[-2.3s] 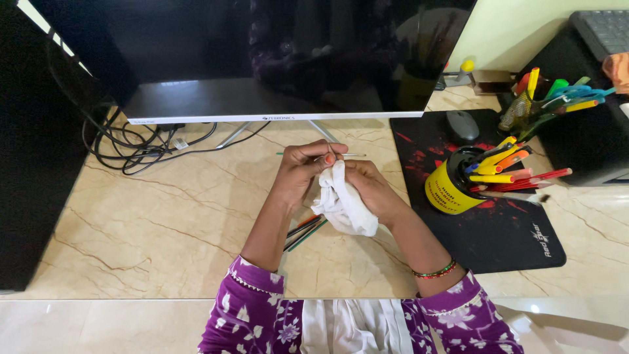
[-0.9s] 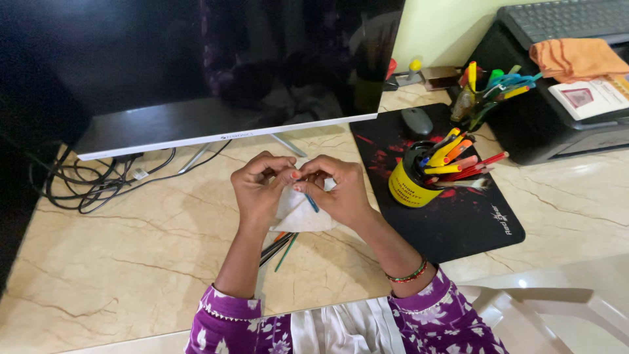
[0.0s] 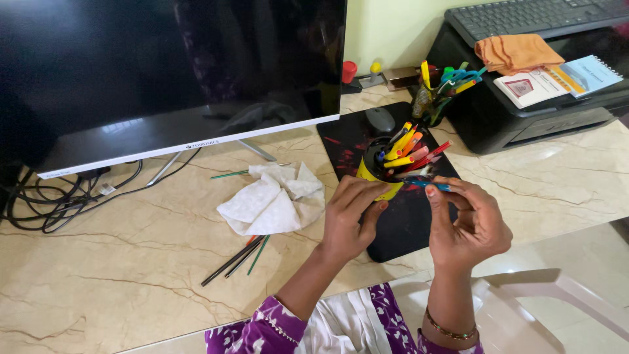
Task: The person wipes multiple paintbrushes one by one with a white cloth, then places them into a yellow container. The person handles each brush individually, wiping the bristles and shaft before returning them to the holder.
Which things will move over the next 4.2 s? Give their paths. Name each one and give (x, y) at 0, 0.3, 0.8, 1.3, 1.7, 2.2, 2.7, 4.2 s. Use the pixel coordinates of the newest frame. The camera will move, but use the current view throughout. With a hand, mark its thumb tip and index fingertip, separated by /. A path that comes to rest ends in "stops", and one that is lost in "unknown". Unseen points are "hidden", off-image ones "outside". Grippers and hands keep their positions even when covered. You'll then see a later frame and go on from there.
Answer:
white cloth: (272, 201) (272, 201) (272, 201) (272, 201) (272, 201) (272, 201) (272, 201) (303, 170)
blue paintbrush: (425, 184) (419, 179) (401, 172) (401, 175) (401, 174) (401, 174) hidden hidden
left hand: (383, 201)/(387, 185) (387, 213)/(393, 192) (392, 221)/(395, 191) (386, 217)/(388, 191) (375, 202)/(362, 175) (381, 207)/(363, 171) (375, 209)/(360, 175) (223, 184)/(226, 183)
right hand: (435, 184)/(454, 181) (422, 177)/(440, 172) (408, 168)/(414, 164) (412, 175)/(421, 164) (404, 190)/(417, 182) (393, 192)/(411, 181) (388, 204)/(396, 204) (303, 154)/(301, 142)

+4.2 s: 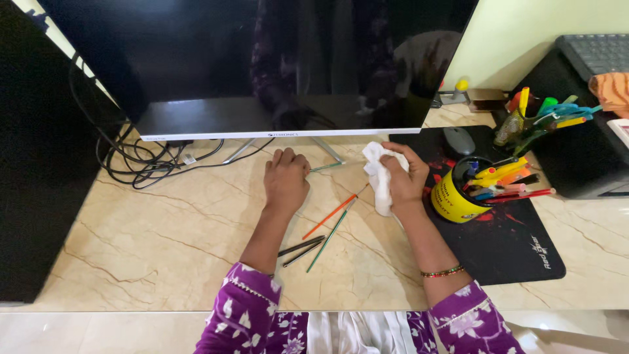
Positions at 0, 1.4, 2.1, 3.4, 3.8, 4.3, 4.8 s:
white cloth: (381, 175) (377, 183) (348, 188) (347, 193) (345, 193) (340, 197) (352, 197)
green paintbrush: (324, 167) (361, 183) (327, 173) (329, 175) (322, 175) (289, 176) (358, 213)
left hand: (301, 174)/(304, 174) (356, 195)/(349, 195) (327, 165)/(328, 162) (330, 170)/(325, 176) (304, 158)/(303, 163) (227, 144)/(240, 150) (342, 185)/(337, 188)
right hand: (384, 159)/(384, 147) (378, 160)/(377, 153) (342, 187)/(342, 175) (341, 190)/(342, 180) (340, 191)/(340, 182) (336, 197)/(336, 179) (355, 213)/(355, 201)

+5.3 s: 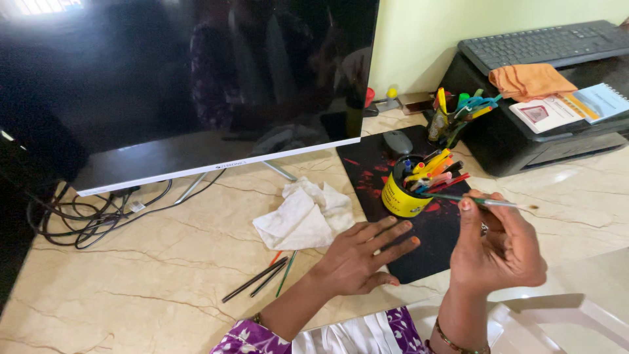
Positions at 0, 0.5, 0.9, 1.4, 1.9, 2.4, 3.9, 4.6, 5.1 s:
white cloth: (303, 216) (303, 216) (303, 216) (276, 222) (322, 187) (327, 195) (328, 190) (296, 233) (294, 243)
green paintbrush: (472, 200) (435, 186) (424, 190) hidden hidden hidden hidden hidden hidden
green paintbrush: (286, 273) (286, 273) (286, 273) (286, 273) (270, 253) (276, 210) (315, 209) (276, 215) (295, 252)
orange paintbrush: (275, 259) (275, 259) (275, 259) (275, 259) (275, 215) (240, 231) stops
left hand: (399, 284)/(417, 238) (398, 287)/(416, 238) (389, 274)/(406, 235) (258, 215)/(246, 215) (290, 238)/(278, 234) (283, 199)/(283, 199) (315, 217)/(320, 222) (274, 187)/(272, 185) (221, 173)/(225, 173)
right hand: (473, 201)/(498, 200) (433, 189)/(444, 186) (423, 200)/(437, 194) (289, 246)/(265, 214) (319, 175)/(322, 162) (331, 171)/(323, 160) (341, 161)/(330, 165) (284, 217)/(285, 216) (278, 229)/(278, 230)

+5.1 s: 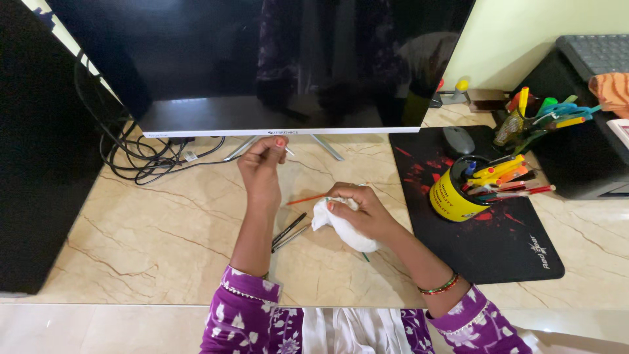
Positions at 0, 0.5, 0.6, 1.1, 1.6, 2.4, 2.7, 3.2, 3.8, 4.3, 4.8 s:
white cloth: (342, 222) (350, 211) (350, 211) (349, 210) (356, 216) (348, 208) (349, 216) (350, 207) (354, 207) (350, 202) (341, 204)
green paintbrush: (349, 231) (342, 191) (343, 191) (348, 200) (335, 195) (335, 183) (320, 179) (337, 181) (287, 164) (347, 205) (322, 182)
left hand: (283, 140)/(287, 141) (335, 166)/(335, 164) (336, 168)/(336, 166) (342, 173)/(339, 171) (320, 155)/(324, 159) (331, 165)/(328, 159) (302, 152)/(297, 149) (329, 164)/(328, 160) (243, 139)/(243, 136) (339, 175)/(337, 167) (315, 159)/(311, 156)
right hand: (330, 206)/(328, 207) (342, 192)/(342, 190) (342, 192)/(342, 190) (343, 191)/(343, 186) (341, 211)/(342, 200) (338, 190)/(340, 189) (335, 200)/(336, 198) (339, 188)/(341, 188) (342, 191)/(343, 190) (338, 192)/(344, 189) (335, 203)/(343, 202)

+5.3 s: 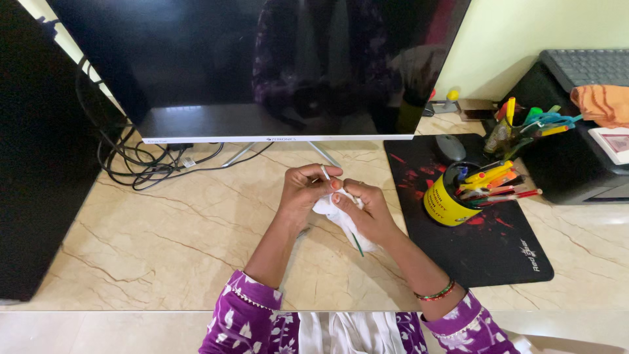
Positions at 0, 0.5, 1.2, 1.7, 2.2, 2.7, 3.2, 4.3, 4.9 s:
green paintbrush: (343, 210) (316, 185) (313, 182) (321, 187) (335, 198) (339, 199) (335, 199) (527, 197) (508, 200)
yellow pen holder: (453, 196) (453, 196) (453, 196) (453, 196) (453, 196) (453, 196) (453, 196) (469, 197) (464, 194)
left hand: (336, 184)/(338, 172) (280, 159)/(280, 150) (296, 157)/(303, 155) (320, 169)/(324, 164) (322, 170)/(327, 179) (327, 170)/(335, 184) (323, 177)/(332, 178) (482, 239)/(487, 206) (474, 244)/(483, 216)
right hand: (334, 198)/(336, 200) (327, 206)/(331, 210) (327, 206)/(337, 210) (328, 206)/(333, 211) (337, 201)/(329, 205) (343, 195)/(339, 209) (345, 198)/(343, 186) (512, 200)/(520, 200) (492, 213)/(506, 207)

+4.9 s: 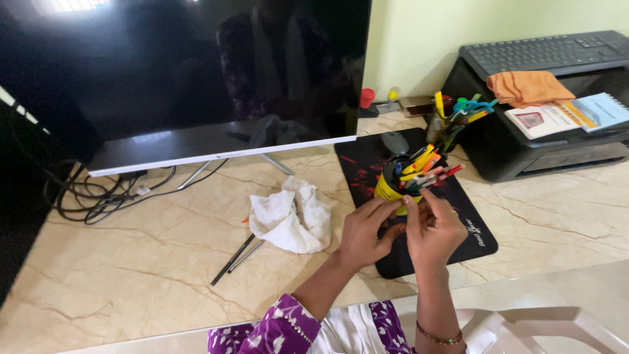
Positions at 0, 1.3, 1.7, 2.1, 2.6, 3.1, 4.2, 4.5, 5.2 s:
white cloth: (290, 217) (302, 187) (301, 182) (305, 183) (305, 180) (303, 180) (283, 206) (294, 204) (278, 214)
long black paintbrush: (233, 260) (257, 175) (281, 179) (289, 175) (292, 173) (291, 169) (259, 187) (271, 192) (251, 183)
left hand: (400, 227)/(402, 200) (265, 179)/(267, 177) (288, 182)/(289, 177) (292, 190)/(290, 186) (285, 188)/(288, 187) (281, 188)/(283, 186) (261, 176)/(262, 174) (271, 181)/(274, 176) (257, 174)/(257, 172)
right hand: (410, 197)/(420, 190) (298, 174)/(294, 165) (298, 164)/(294, 164) (306, 164)/(300, 161) (313, 160)/(305, 158) (308, 162)/(301, 160) (278, 187)/(277, 193) (292, 179)/(286, 184) (265, 201)/(273, 196)

